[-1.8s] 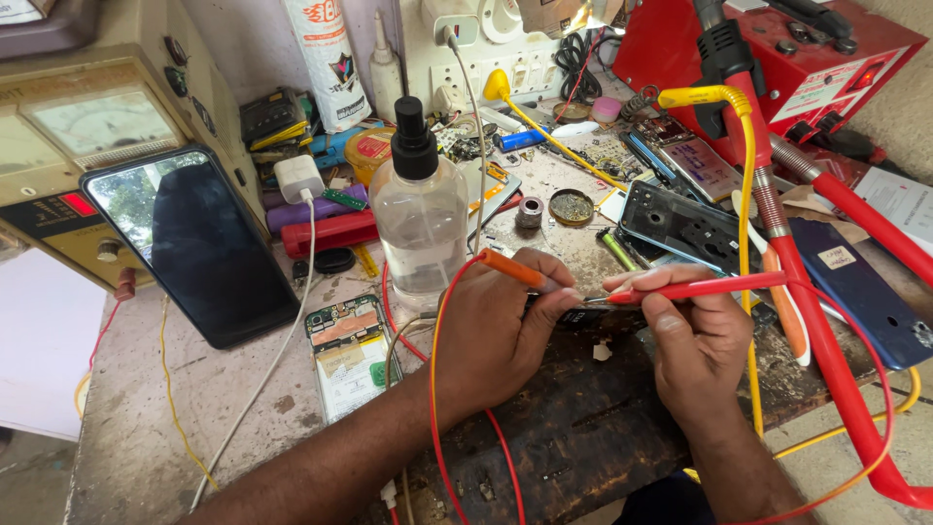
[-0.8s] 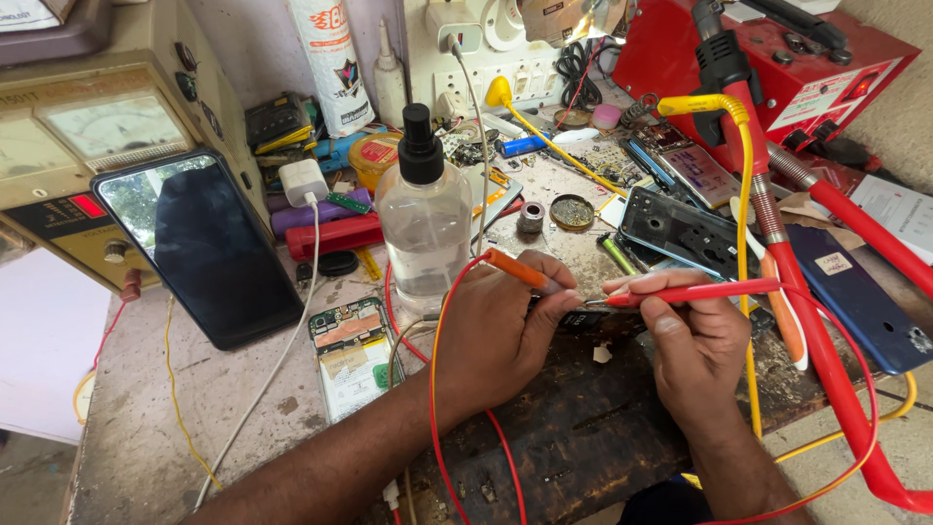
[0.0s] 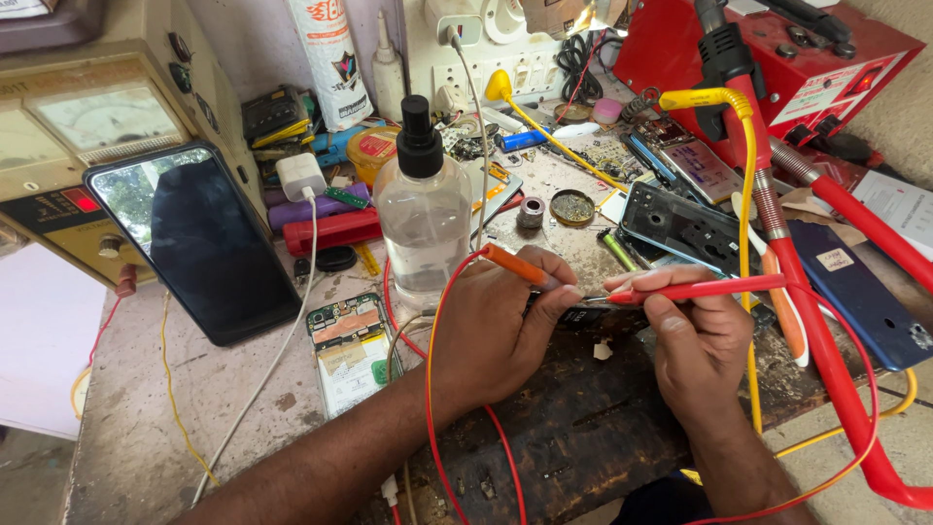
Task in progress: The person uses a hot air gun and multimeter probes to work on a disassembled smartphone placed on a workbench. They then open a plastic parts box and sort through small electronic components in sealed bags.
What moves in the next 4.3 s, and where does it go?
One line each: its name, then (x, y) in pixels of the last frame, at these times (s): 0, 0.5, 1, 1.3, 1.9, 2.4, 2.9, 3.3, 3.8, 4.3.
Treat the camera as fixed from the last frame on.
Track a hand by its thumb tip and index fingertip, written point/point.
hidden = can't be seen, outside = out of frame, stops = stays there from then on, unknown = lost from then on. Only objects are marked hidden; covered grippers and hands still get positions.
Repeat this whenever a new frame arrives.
orange test probe with indicator light: (520, 265) (521, 266) (521, 264) (521, 263) (522, 259) (524, 257) (524, 254) (523, 251) stops

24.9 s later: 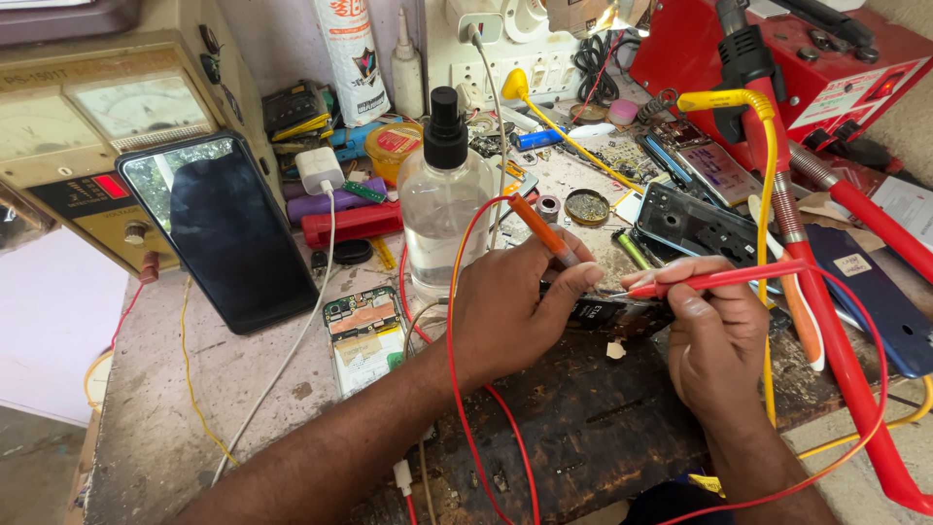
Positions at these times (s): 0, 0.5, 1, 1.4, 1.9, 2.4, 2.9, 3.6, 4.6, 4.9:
orange test probe with indicator light: (542, 230) (543, 231) (543, 232) (544, 233) (544, 234) (546, 257) (527, 262) (555, 307) (485, 351) (487, 364)
red test probe: (716, 279) (719, 281) (725, 276) (726, 276) (733, 277) (694, 335) (661, 326) (703, 329) (695, 404) (695, 404)
black smartphone with pale lit screen: (604, 314) (603, 314) (603, 314) (604, 314) (605, 315) (606, 318) (586, 306) (580, 310) stops
left hand: (596, 270)/(582, 266) (597, 269)/(583, 267) (599, 274)/(583, 269) (601, 272)/(583, 266) (599, 273)/(584, 270) (590, 283)/(579, 274) (564, 284)/(552, 273) (572, 296)/(575, 264) (468, 284)/(498, 282) (460, 303)/(491, 304)
right hand: (680, 287)/(667, 276) (681, 290)/(669, 280) (685, 287)/(676, 277) (688, 286)/(679, 276) (695, 289)/(682, 283) (619, 332)/(638, 306) (623, 331)/(619, 300) (716, 318)/(684, 266) (548, 353)/(541, 342) (550, 348)/(550, 345)

